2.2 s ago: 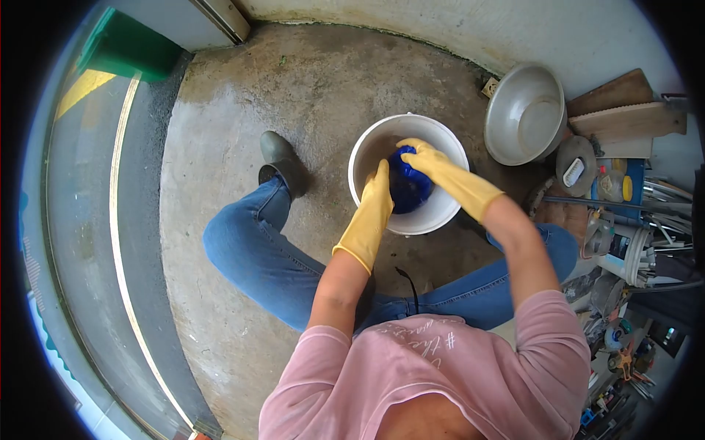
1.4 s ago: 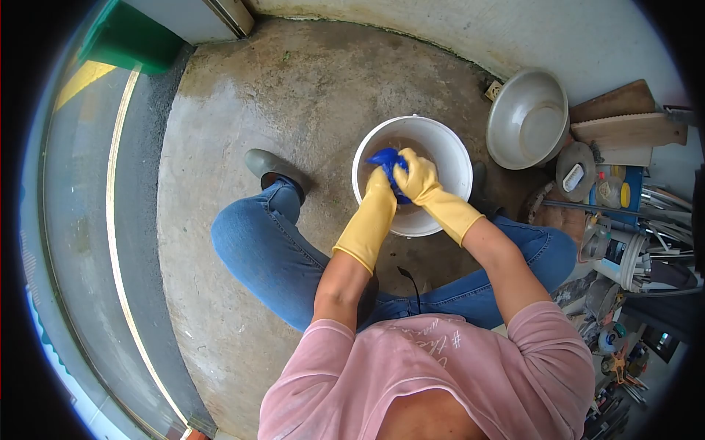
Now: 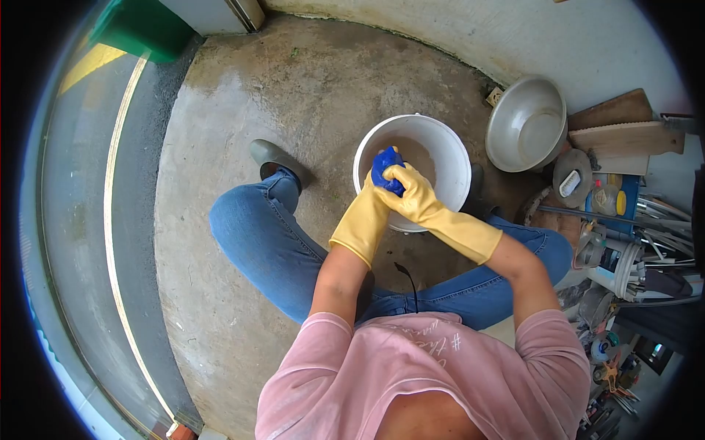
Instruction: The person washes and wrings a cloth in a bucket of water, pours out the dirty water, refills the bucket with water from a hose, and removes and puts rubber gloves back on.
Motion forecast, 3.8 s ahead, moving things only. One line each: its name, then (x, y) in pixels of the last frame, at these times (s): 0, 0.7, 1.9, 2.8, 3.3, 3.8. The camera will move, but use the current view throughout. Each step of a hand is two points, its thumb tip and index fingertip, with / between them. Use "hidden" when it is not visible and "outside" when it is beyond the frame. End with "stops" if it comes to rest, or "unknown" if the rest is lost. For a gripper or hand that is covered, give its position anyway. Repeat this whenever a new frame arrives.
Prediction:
blue cloth: (387, 170) (399, 174) (386, 168) (402, 178) (413, 161) (393, 164)
left hand: (378, 141)/(404, 143) (376, 158)/(380, 170) (374, 141)/(401, 139) (388, 160)/(378, 175) (374, 150)/(386, 158) (378, 143)/(398, 141)
right hand: (380, 191)/(388, 179) (402, 152)/(411, 150) (368, 188)/(373, 171) (406, 175)/(406, 157) (417, 159)/(415, 142) (367, 188)/(371, 173)

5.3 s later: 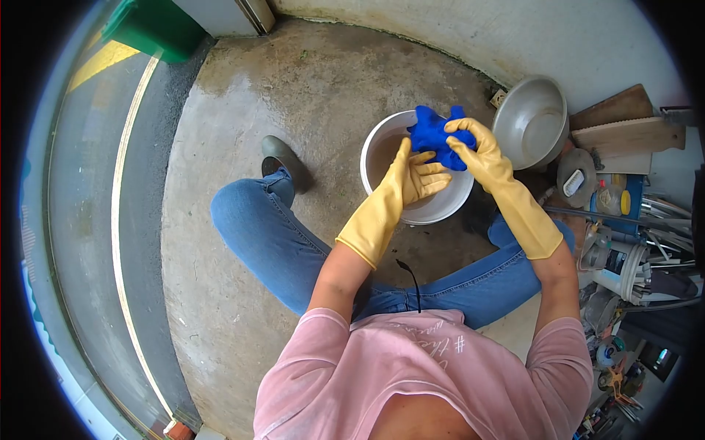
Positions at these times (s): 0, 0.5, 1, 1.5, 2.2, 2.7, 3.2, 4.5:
blue cloth: (438, 136) (418, 156) (417, 162) (425, 158) (454, 141) (431, 165) (421, 155) (423, 164)
left hand: (407, 139)/(436, 157) (378, 131)/(412, 129) (395, 140)/(415, 138) (403, 149)/(422, 137) (426, 171)/(431, 136) (405, 135)/(431, 138) (423, 162)/(404, 140) (380, 145)/(397, 151)
right hand: (448, 140)/(448, 131) (443, 206)/(433, 202) (445, 171)/(435, 167) (448, 156)/(444, 156) (500, 114)/(484, 110) (454, 153)/(442, 146) (421, 174)/(424, 142) (447, 184)/(427, 162)

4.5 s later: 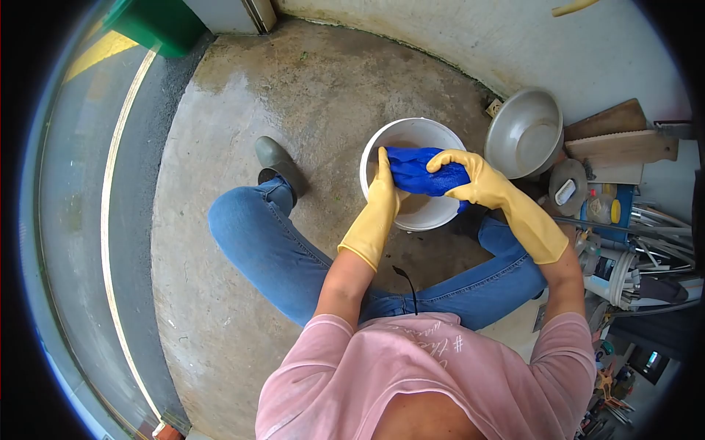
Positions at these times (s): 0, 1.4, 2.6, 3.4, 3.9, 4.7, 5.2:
blue cloth: (424, 172) (403, 181) (398, 170) (391, 172) (411, 185) (425, 167) (441, 163)
left hand: (381, 151)/(396, 158) (387, 162)/(378, 172) (388, 157)/(397, 160) (392, 160)/(373, 167) (404, 168)/(385, 157) (426, 169)/(424, 153) (414, 148)/(398, 128)
right hand: (449, 192)/(431, 171) (410, 173)/(406, 161) (397, 190)/(397, 178) (407, 182)/(402, 170) (419, 178)/(408, 165) (436, 164)/(415, 185) (457, 153)/(441, 152)

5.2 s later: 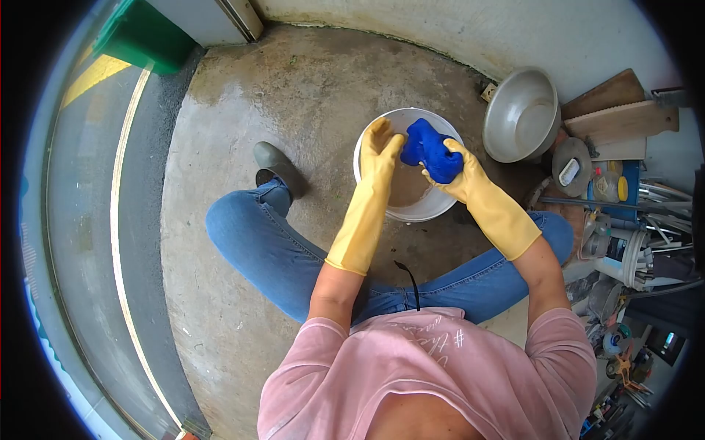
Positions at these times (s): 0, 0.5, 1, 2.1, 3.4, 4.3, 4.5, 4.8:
blue cloth: (432, 151) (414, 168) (413, 170) (440, 111) (426, 176) (314, 77) (263, 72) (253, 68)
white plastic bucket: (410, 165) (410, 165) (410, 165) (410, 165) (410, 165) (410, 165) (410, 164) (396, 150)
left hand: (401, 137)/(386, 119) (396, 139)/(404, 131) (425, 144)/(412, 138) (436, 93)/(415, 61) (436, 178)/(438, 176) (297, 39)/(290, 32) (222, 49)/(222, 47) (215, 51)/(217, 50)
right hand: (447, 138)/(432, 140) (439, 152)/(407, 166) (401, 189)/(396, 168) (464, 94)/(451, 92) (388, 219)/(388, 214) (452, 155)/(469, 138) (444, 185)/(457, 178) (441, 160)/(446, 157)

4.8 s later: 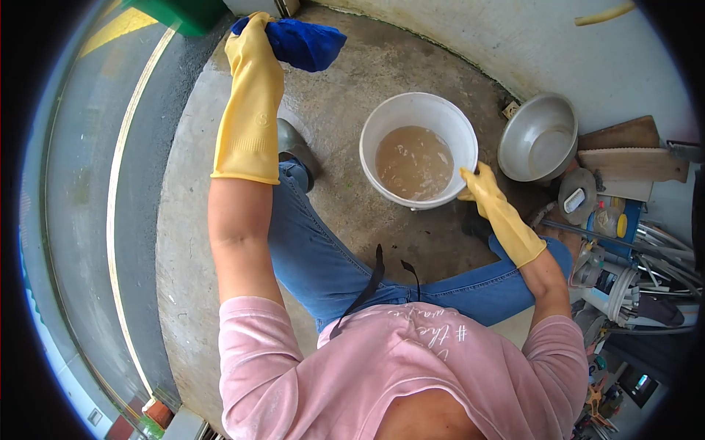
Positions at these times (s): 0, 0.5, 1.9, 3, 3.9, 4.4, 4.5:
blue cloth: (300, 43) (293, 46) (297, 52) (261, 25) (309, 30) (356, 44) (364, 46)
white plastic bucket: (419, 151) (414, 115) (418, 133) (374, 76) (407, 82) (455, 79) (454, 72)
left hand: (264, 17)/(265, 16) (261, 22)/(259, 19) (269, 19)/(265, 14) (260, 5)/outside (304, 1)/outside (341, 4)/outside (348, 7)/outside
right hand: (461, 168)/(465, 166) (462, 83)/(461, 93) (451, 105)/(470, 92) (318, 114)/(330, 98) (431, 44)/(456, 32) (467, 106)/(472, 111) (462, 98)/(464, 105)

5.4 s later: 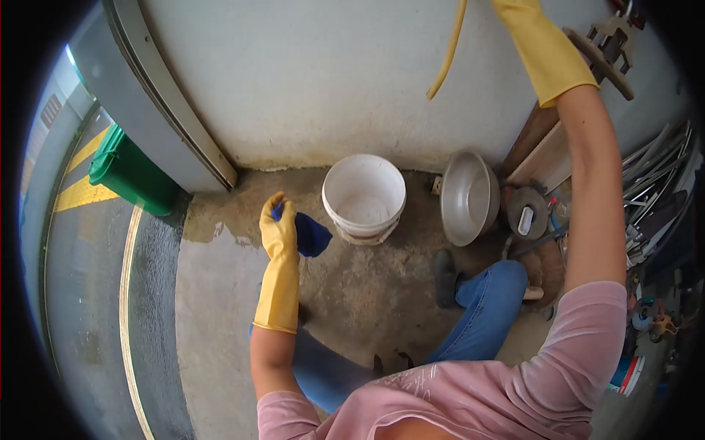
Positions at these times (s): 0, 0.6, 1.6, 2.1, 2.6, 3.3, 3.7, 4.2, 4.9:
blue cloth: (307, 232) (300, 235) (359, 252) (397, 207) (386, 213) stops
white plastic bucket: (363, 198) (362, 198) (389, 196) stops
left hand: (289, 203)/(283, 195) (279, 205)/(271, 197) (332, 229)/(335, 234) (381, 257)/(387, 232) (357, 239)/(351, 230) (385, 265)/(372, 255) (340, 241)/(337, 242) (347, 235)/(340, 237) (320, 226)/(321, 226)
right hand: outside (391, 206)/(398, 213) (375, 279)/(371, 231) (414, 183)/(412, 182) (394, 193)/(392, 188) (350, 198)/(342, 201) (338, 223)/(330, 229) (355, 242)/(345, 238) (610, 291)/(563, 334)

